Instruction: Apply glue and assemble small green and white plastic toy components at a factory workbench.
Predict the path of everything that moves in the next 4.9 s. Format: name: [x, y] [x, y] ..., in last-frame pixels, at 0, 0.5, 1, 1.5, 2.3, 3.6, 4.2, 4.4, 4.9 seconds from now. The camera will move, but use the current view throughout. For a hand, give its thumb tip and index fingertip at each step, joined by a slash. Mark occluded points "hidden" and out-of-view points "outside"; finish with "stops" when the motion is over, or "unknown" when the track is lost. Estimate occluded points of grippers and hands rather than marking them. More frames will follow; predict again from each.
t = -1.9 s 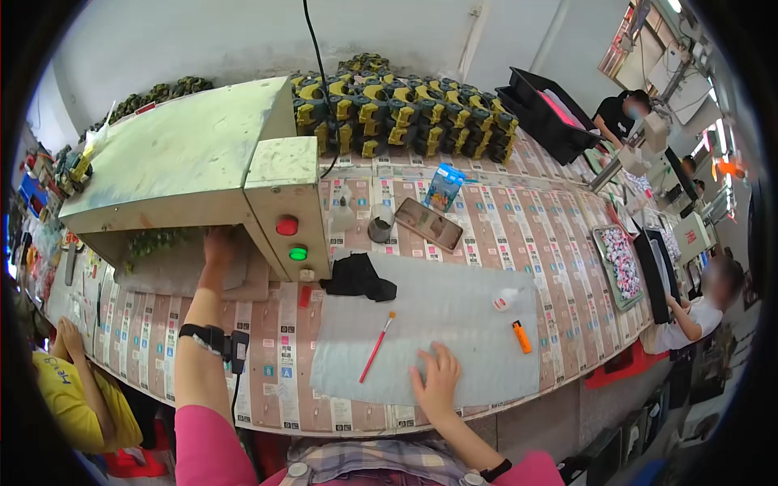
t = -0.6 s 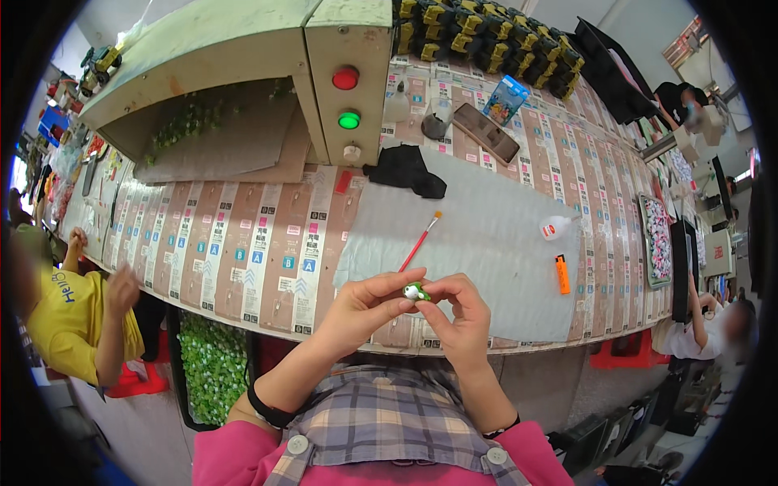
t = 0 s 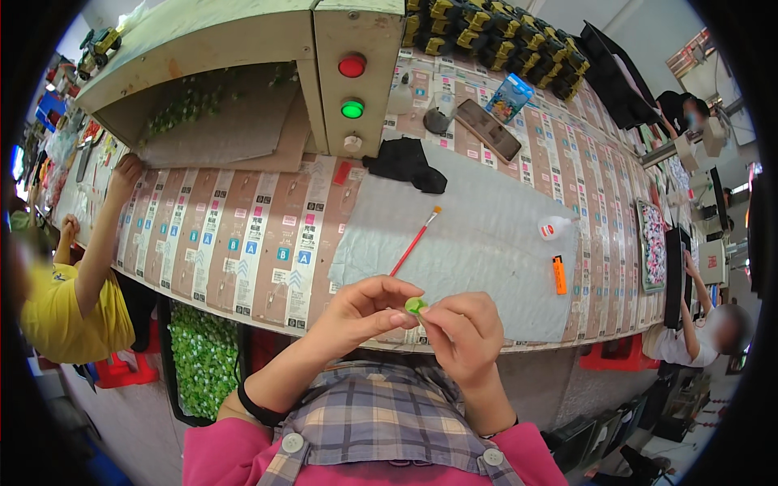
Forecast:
small green and white plastic toy: [416, 306] [415, 303] [418, 307] [422, 309] [418, 316] [401, 296] [406, 282] [406, 286] [405, 291]
white glue bottle: [554, 227] [554, 227] [554, 227] [554, 227] [554, 227] [554, 228] [529, 300] [516, 307] [504, 315]
left hand: [406, 319]/[417, 289] [404, 318]/[408, 290] [407, 315]/[417, 291] [407, 314]/[419, 293] [404, 327]/[418, 303] [398, 311]/[402, 271] [402, 301]/[412, 265] [401, 306]/[413, 268] [403, 312]/[412, 270]
right hand: [428, 316]/[432, 313] [418, 318]/[433, 306] [422, 316]/[436, 307] [430, 316]/[440, 305] [428, 318]/[429, 305] [544, 229]/[562, 226] [537, 330]/[533, 289] [525, 330]/[525, 295] [513, 338]/[515, 302]

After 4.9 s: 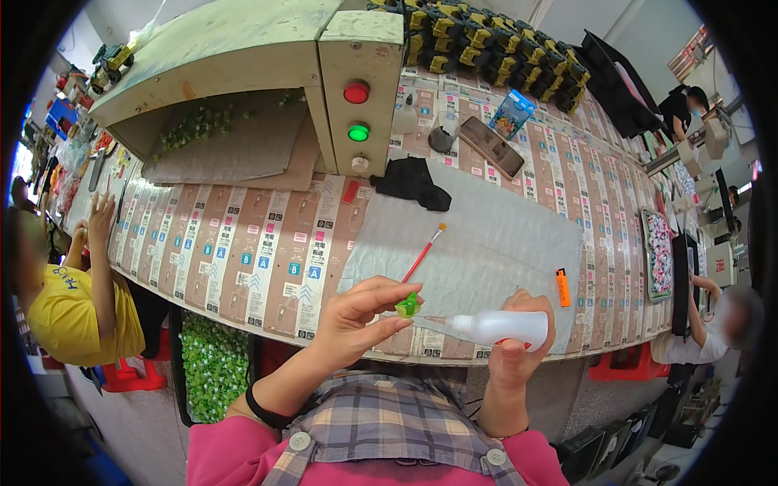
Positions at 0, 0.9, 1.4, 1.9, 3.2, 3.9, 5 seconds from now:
small green and white plastic toy: [408, 305] [407, 301] [395, 296] [423, 297] [428, 316] [407, 299] [393, 285]
white glue bottle: [501, 328] [526, 319] [535, 240] [520, 244] stops
left hand: [406, 325]/[414, 285] [405, 320]/[415, 283] [393, 311]/[404, 278] [416, 311]/[417, 279] [413, 325]/[418, 308] [398, 306]/[399, 294] [380, 288]/[383, 278]
right hand: [507, 349]/[512, 315] [543, 334]/[532, 306] [522, 242]/[535, 234] [437, 309]/[449, 278] [431, 328]/[436, 307] [412, 310]/[411, 297] [404, 300]/[404, 290]

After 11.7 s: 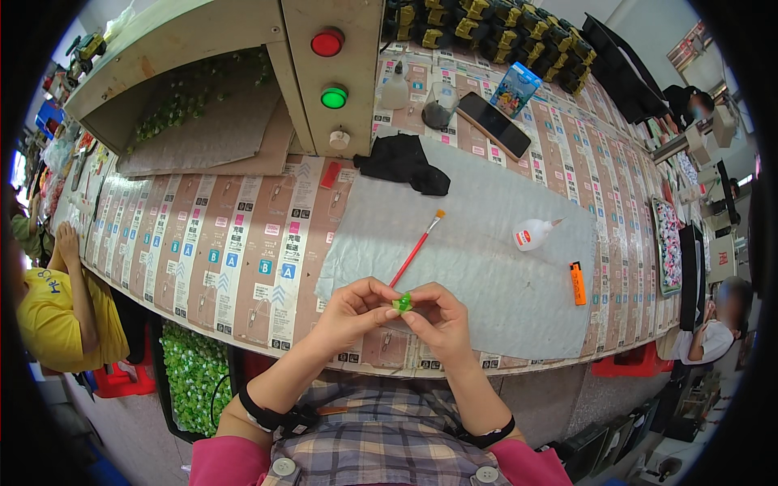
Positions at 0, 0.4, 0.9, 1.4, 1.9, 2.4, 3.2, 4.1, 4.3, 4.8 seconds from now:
small green and white plastic toy: [402, 303] [402, 303] [403, 304] [403, 304] [403, 302] [403, 302] [375, 280] [375, 277] stops
red-handled paintbrush: [416, 249] [416, 249] [416, 249] [416, 249] [416, 249] [416, 249] [410, 251] [427, 288] [417, 281] [443, 260]
left hand: [394, 313]/[395, 298] [394, 312]/[395, 298] [394, 312]/[396, 299] [394, 311]/[396, 298] [393, 310]/[396, 298] [393, 310]/[396, 298] [366, 288]/[367, 275] [361, 281]/[371, 266] [364, 281]/[374, 268] [368, 279]/[375, 264]

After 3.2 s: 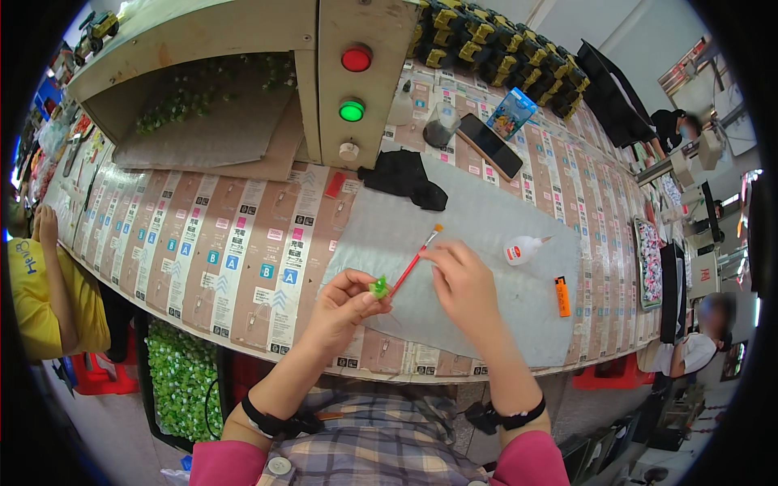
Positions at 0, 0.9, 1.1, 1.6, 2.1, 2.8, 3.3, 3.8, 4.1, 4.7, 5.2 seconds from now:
small green and white plastic toy: [379, 288] [379, 285] [380, 285] [383, 284] [208, 315] hidden hidden hidden hidden hidden hidden
red-handled paintbrush: [413, 261] [439, 295] [429, 288] [444, 271] [439, 258] stops
small green and white plastic toy: hidden hidden hidden hidden hidden hidden hidden [285, 132] [372, 291] [404, 318] [404, 324]
left hand: [371, 295]/[371, 283] [366, 288]/[376, 274] [369, 288]/[377, 276] [372, 286]/[378, 272] [204, 319]/[207, 306] [216, 127]/[218, 118] [284, 90]/[278, 82] [285, 143]/[290, 130] [369, 304]/[376, 274] [397, 329]/[401, 303] [397, 337]/[400, 312]
right hand: [438, 270]/[430, 255] [390, 288]/[400, 287] [392, 282]/[401, 285] [452, 261]/[446, 249] [463, 258]/[465, 237] [440, 266]/[443, 251] [440, 270]/[444, 257] [439, 271]/[443, 259] [439, 277]/[441, 262] [412, 331]/[416, 313] [413, 336]/[419, 325]

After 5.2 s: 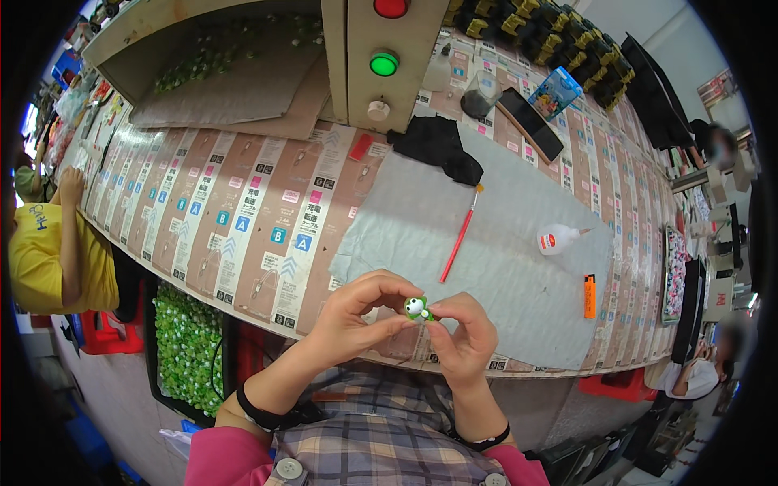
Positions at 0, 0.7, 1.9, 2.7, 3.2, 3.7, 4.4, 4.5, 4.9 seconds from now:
small green and white plastic toy: [417, 309] [414, 324] [415, 327] [414, 323] [414, 320] [418, 320] stops
left hand: [408, 322]/[414, 294] [402, 325]/[414, 315] [408, 340]/[425, 308] [406, 332]/[428, 304] [401, 328]/[424, 302] [405, 330]/[425, 303] [402, 322]/[420, 302] stops
right hand: [425, 323]/[434, 311] [421, 329]/[431, 320] [427, 325]/[435, 318] [412, 338]/[428, 315] [417, 331]/[427, 313] [423, 330]/[427, 312] [425, 328]/[424, 307] stops

